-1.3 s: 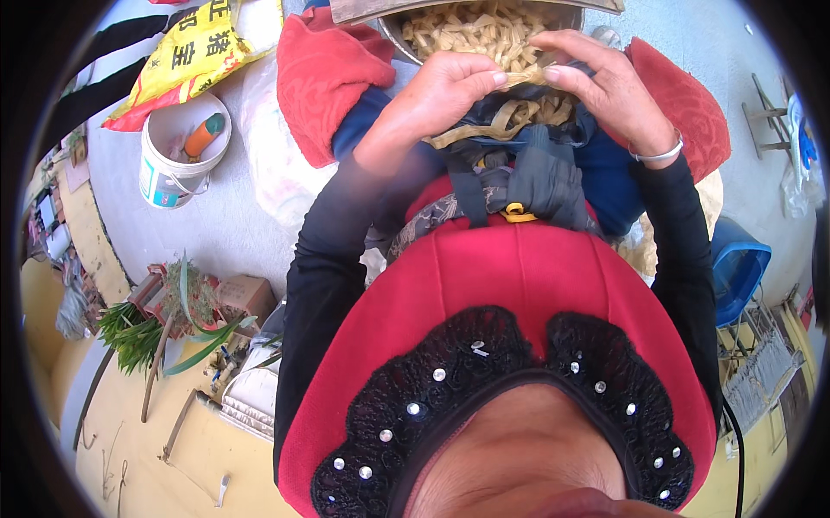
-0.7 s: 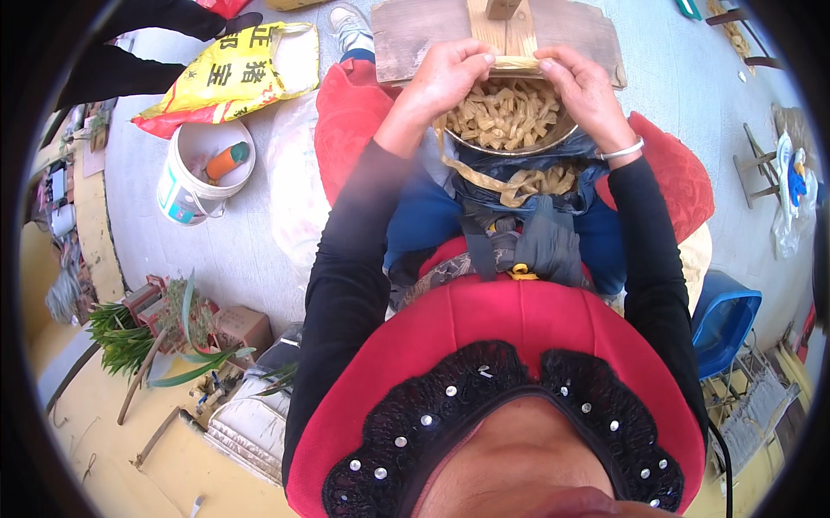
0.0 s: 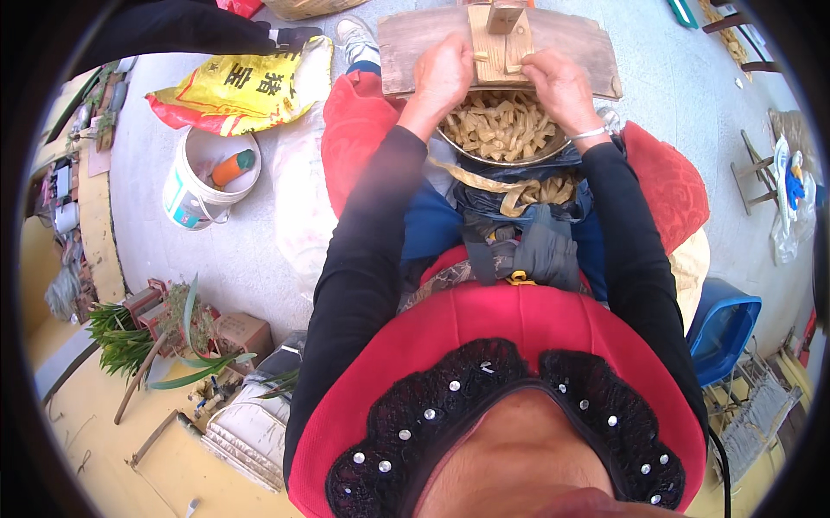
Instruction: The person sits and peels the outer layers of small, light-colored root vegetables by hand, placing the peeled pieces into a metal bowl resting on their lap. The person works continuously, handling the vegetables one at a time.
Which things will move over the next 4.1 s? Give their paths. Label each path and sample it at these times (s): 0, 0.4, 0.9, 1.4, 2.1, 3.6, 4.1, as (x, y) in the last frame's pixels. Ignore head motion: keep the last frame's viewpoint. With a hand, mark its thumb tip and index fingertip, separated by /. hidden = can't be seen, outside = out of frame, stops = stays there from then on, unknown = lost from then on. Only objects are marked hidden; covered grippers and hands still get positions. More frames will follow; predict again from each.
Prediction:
long pale tan strip: (481, 57) (517, 98) (553, 107) (532, 133) (533, 146) (535, 166) (526, 176)
left hand: (472, 54)/(467, 54) (516, 97)/(515, 109) (551, 122)/(558, 118) (514, 145)/(518, 137) (540, 156)/(540, 125) (541, 169)/(544, 158) (502, 180)/(500, 180)
right hand: (526, 68)/(525, 61) (514, 83)/(523, 93) (549, 102)/(536, 85) (530, 132)/(532, 132) (538, 150)/(527, 139) (546, 177)/(546, 171) (555, 177)/(557, 173)

